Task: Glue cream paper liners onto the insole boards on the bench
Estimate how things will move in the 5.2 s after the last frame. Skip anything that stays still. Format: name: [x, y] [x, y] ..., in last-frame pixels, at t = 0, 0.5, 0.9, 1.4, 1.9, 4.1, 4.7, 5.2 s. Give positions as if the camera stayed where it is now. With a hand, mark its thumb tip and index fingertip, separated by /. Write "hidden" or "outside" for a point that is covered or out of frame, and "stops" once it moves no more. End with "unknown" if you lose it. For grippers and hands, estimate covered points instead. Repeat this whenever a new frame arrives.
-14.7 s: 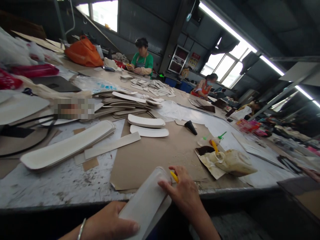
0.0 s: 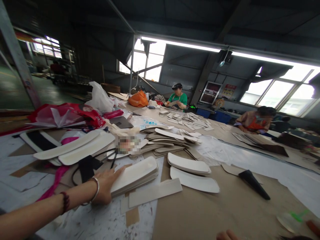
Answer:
yellow-handled glue brush: hidden hidden hidden outside [221, 189] hidden [148, 152] [160, 159]
bunch of cream-lined insole boards: [131, 174] [132, 169] [130, 162] [122, 164] stops
stack of cream-lined insole boards: [134, 184] [134, 180] [131, 172] [123, 176] stops
bunch of grey insole boards: hidden hidden hidden hidden hidden [151, 114] [174, 136] [219, 180]
left hand: [106, 199]/[124, 168] [111, 193]/[125, 163] [114, 180]/[124, 158] [146, 175]/[146, 163] [210, 206]/[207, 208] unknown

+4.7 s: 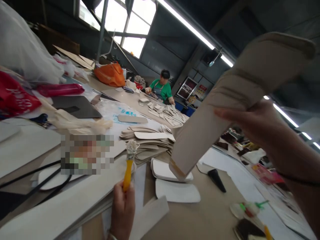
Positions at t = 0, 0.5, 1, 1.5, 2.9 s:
yellow-handled glue brush: [129, 169] [148, 181] [160, 194] [149, 203] [140, 203]
bunch of grey insole boards: [169, 146] [223, 212] [243, 226] [193, 225] outside
left hand: [133, 183]/[129, 185] [151, 198]/[144, 203] [166, 210]/[155, 219] [158, 208]/[151, 223] [145, 216]/[140, 220]

